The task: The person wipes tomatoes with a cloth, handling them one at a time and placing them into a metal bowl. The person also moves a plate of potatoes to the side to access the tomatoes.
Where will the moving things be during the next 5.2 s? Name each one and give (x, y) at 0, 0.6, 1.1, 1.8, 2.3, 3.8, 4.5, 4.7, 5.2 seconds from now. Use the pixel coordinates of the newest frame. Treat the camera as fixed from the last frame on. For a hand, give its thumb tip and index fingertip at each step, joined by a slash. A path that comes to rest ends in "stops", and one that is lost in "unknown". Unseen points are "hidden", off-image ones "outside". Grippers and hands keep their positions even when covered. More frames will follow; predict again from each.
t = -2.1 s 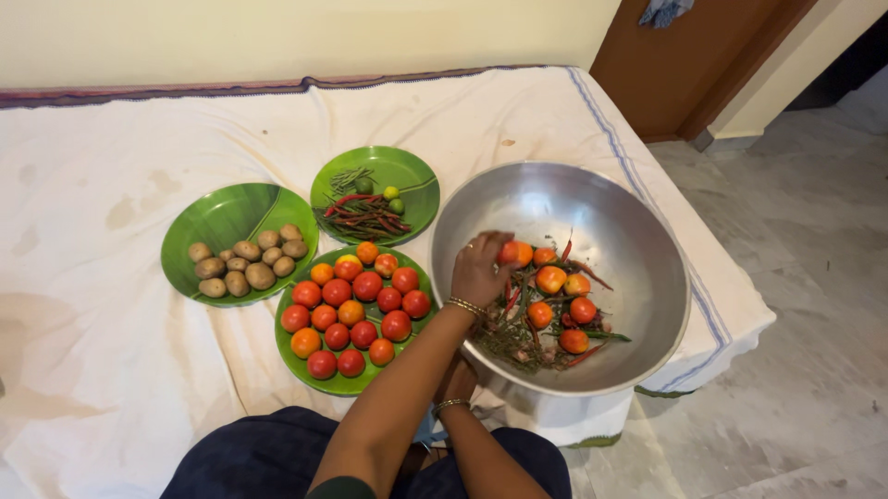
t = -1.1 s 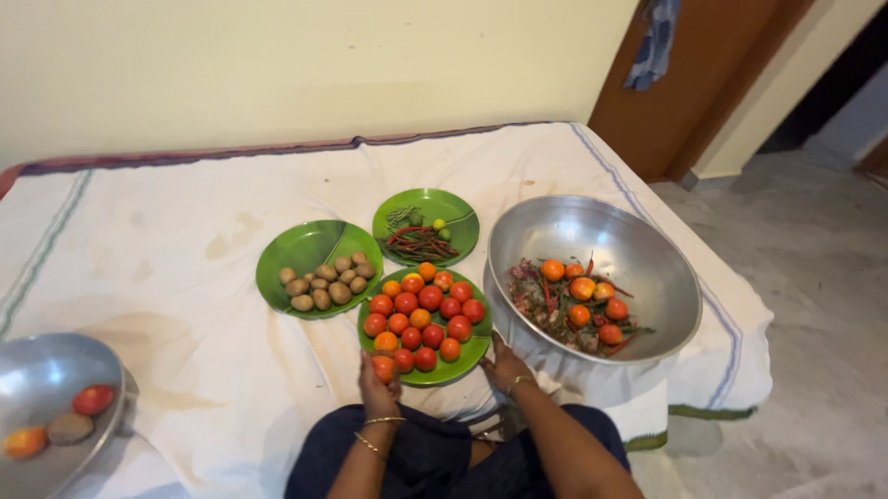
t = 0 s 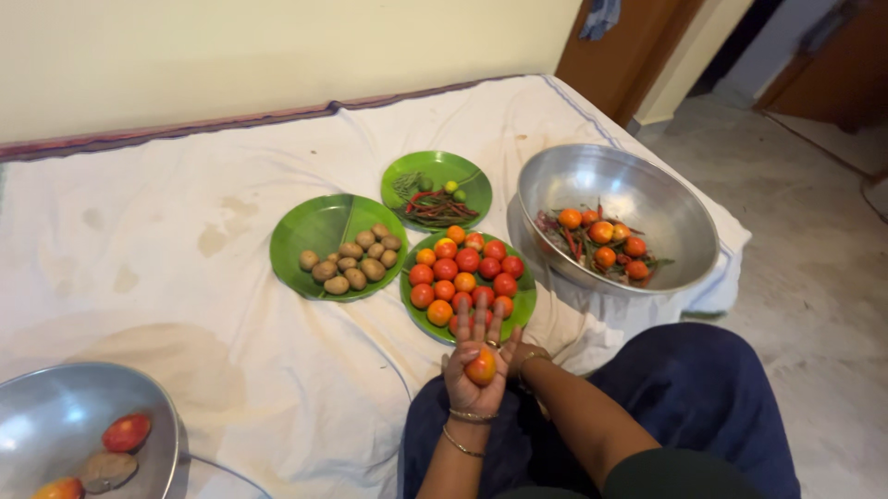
red-orange tomato: (480, 366) (464, 370) (464, 349) (450, 399) hidden (525, 339) stops
small white cloth: hidden hidden hidden (475, 373) hidden (533, 312) stops
left hand: (474, 352)/(463, 297) (459, 357)/(450, 309) (454, 338)/(453, 330) (419, 387)/(447, 370) (364, 401)/(398, 370) (532, 349)/(523, 347) (515, 331)/(515, 336) (513, 332)/(518, 351) (539, 337)/(520, 348)
right hand: (462, 339)/(478, 297) (487, 371)/(500, 332) (482, 371)/(502, 326) (453, 298)/(448, 284) (399, 415)/(392, 378) (536, 311)/(524, 314) (527, 336)/(514, 319) (526, 322)/(516, 319) (527, 318)/(520, 321)

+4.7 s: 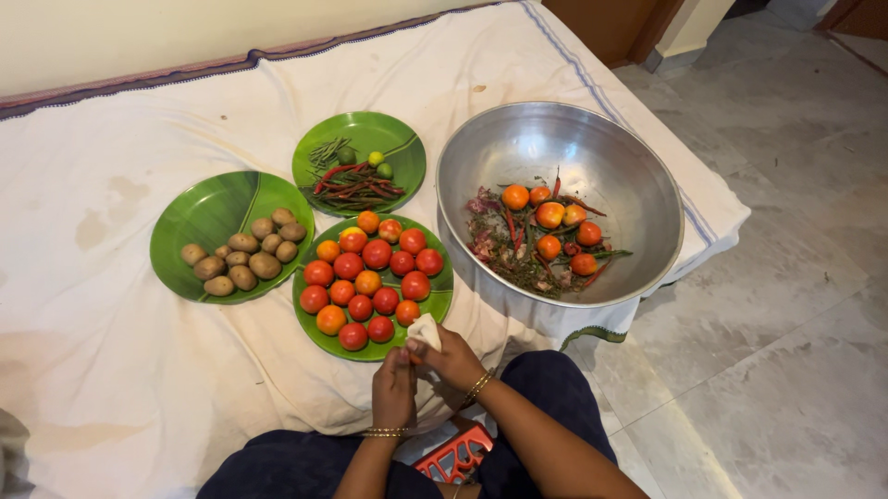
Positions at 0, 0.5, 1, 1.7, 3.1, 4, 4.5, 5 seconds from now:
red-orange tomato: (415, 355) (420, 351) (426, 350) (434, 348) (360, 350) (373, 343) (415, 346) (399, 354)
small white cloth: (425, 333) (432, 328) (429, 330) (444, 323) (375, 321) (390, 335) (430, 327) (415, 326)
left hand: (405, 350)/(414, 367) (431, 358)/(414, 365) (425, 360)/(412, 341) (441, 369)/(429, 348) (358, 366)/(371, 350) (373, 361)/(363, 336) (411, 364)/(412, 338) (387, 367)/(405, 346)
right hand: (412, 343)/(411, 334) (424, 333)/(424, 331) (415, 345)/(417, 329) (438, 327)/(432, 335) (363, 325)/(369, 340) (373, 355)/(379, 334) (416, 340)/(416, 338) (406, 333)/(396, 342)

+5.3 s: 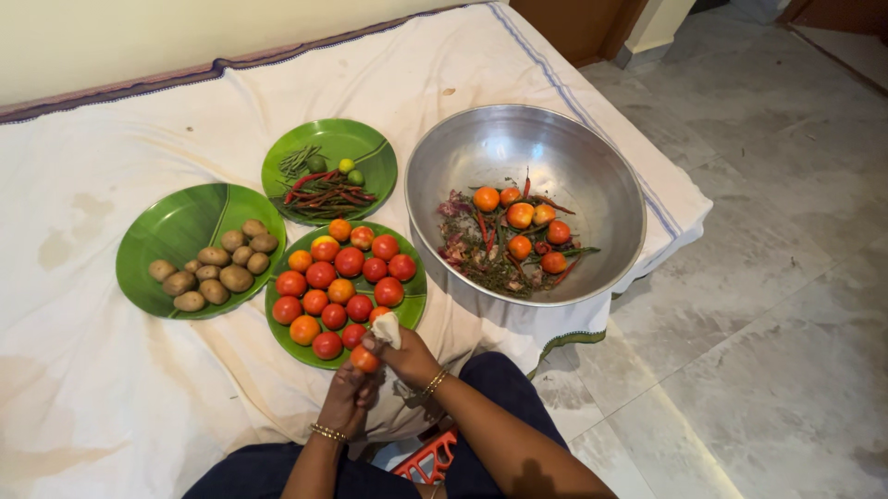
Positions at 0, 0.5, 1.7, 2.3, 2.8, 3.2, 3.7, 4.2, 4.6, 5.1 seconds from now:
red-orange tomato: (365, 359) (363, 360) hidden hidden hidden hidden hidden hidden (357, 342) (364, 350)
small white cloth: (387, 330) (376, 343) (388, 366) (368, 368) (364, 368) (372, 363) (338, 373) (352, 335) (367, 328) (382, 334)
left hand: (355, 368)/(371, 358) (362, 369)/(366, 363) (387, 375)/(383, 379) (377, 365)/(387, 359) (374, 354)/(392, 358) (355, 344)/(383, 364) (347, 350)/(379, 338) (356, 341)/(382, 353) (358, 350)/(364, 334) (363, 354)/(370, 350)
right hand: (368, 342)/(366, 340) (361, 362)/(368, 345) (377, 389)/(373, 338) (356, 374)/(362, 348) (355, 372)/(352, 347) (363, 365)/(352, 343) (333, 379)/(324, 343) (346, 343)/(356, 322) (357, 333)/(364, 326) (377, 346)/(373, 332)

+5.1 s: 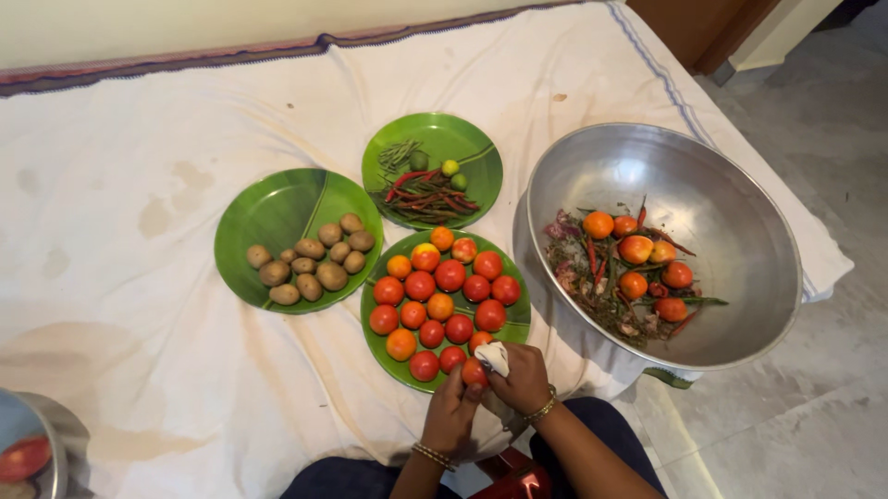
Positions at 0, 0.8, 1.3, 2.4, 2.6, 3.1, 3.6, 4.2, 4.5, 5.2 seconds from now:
red-orange tomato: (475, 373) (488, 387) (481, 400) (467, 394) (464, 389) (455, 389) (462, 381) (465, 371) (468, 391) (501, 387)
small white cloth: (493, 358) (503, 365) (495, 368) (480, 365) (481, 363) (474, 387) (480, 363) (486, 347) (482, 367) (523, 358)
left hand: (480, 381)/(479, 373) (487, 401)/(469, 378) (488, 415)/(465, 388) (471, 405)/(452, 370) (465, 400)/(451, 368) (434, 381)/(452, 390) (464, 382)/(460, 380) (439, 368)/(461, 370) (442, 370)/(463, 375) (493, 392)/(489, 399)
right hand: (487, 369)/(483, 354) (493, 367)/(486, 368) (488, 380)/(485, 368) (472, 374)/(467, 364) (475, 373)/(469, 358) (454, 411)/(464, 374) (469, 368)/(469, 370) (470, 357)/(470, 355) (468, 380)/(471, 372) (510, 366)/(504, 366)

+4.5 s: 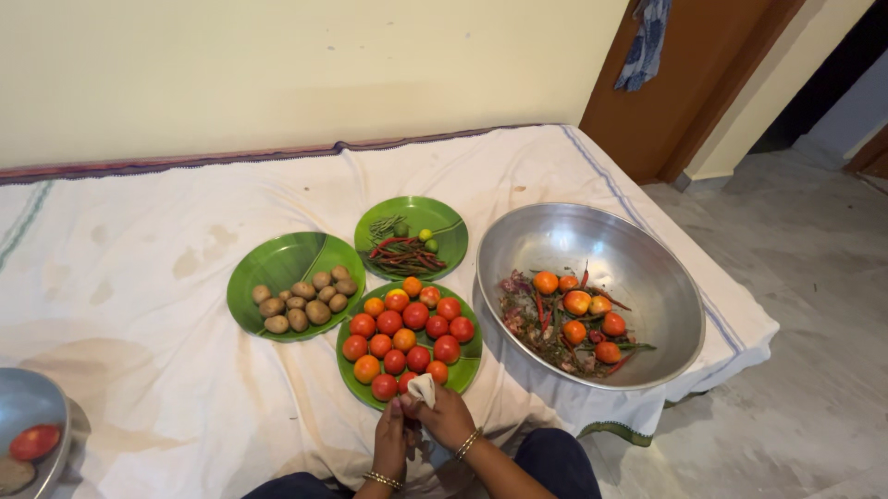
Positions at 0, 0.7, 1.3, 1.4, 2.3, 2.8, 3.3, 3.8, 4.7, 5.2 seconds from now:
red-orange tomato: (411, 413) (439, 410) (469, 358) (464, 358) (457, 357) (459, 355) (465, 351) stops
orange tomato: (574, 331) (574, 331) (574, 331) (574, 331) (574, 331) (574, 331) (574, 331) (574, 331) (580, 349) (580, 327)
small white cloth: (422, 390) (466, 393) (489, 363) (483, 364) (473, 369) (474, 365) (481, 365) (471, 375) (478, 384) (478, 381)
left hand: (393, 400)/(415, 410) (428, 410)/(429, 423) (439, 412)/(430, 434) (440, 412)/(429, 435) (453, 423)/(447, 446) (452, 422)/(448, 446) (450, 438)/(437, 454) (556, 388)/(552, 379) (578, 363)/(574, 336) (586, 336)/(565, 313)
right hand: (407, 397)/(414, 397) (453, 398)/(451, 402) (463, 371)/(472, 357) (462, 372)/(472, 357) (466, 376)/(469, 365) (461, 368)/(472, 356) (471, 370)/(494, 344) (473, 389)/(482, 375) (472, 400)/(480, 382) (471, 399)/(480, 380)

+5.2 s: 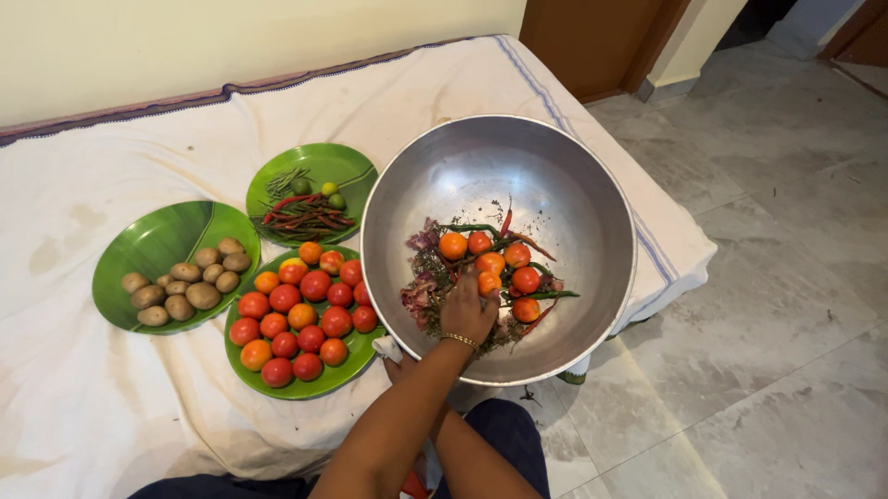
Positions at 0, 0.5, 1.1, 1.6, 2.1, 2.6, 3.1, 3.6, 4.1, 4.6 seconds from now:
orange tomato: (488, 284) (485, 272) (233, 425) (221, 425) (231, 407) hidden hidden hidden hidden hidden
small white cloth: (387, 348) (392, 338) (397, 338) (243, 427) (239, 410) (234, 400) (386, 343) (419, 340) (384, 329) (329, 310)
left hand: (496, 293)/(476, 269) (484, 279)/(478, 249) (235, 426)/(231, 400) (224, 417)/(239, 391) (239, 401)/(264, 378) (266, 397)/(288, 392) (185, 417)/(177, 394) (190, 489)/(138, 431) (184, 481)/(131, 423) (259, 322)/(256, 292)
right hand: (379, 367)/(391, 346) (380, 363)/(393, 341) (387, 344)/(404, 328) (227, 441)/(228, 404) (215, 428)/(242, 392) (219, 424)/(246, 391) (377, 366)/(392, 331) (416, 369)/(420, 322) (391, 365)/(405, 340) (317, 292)/(335, 277)

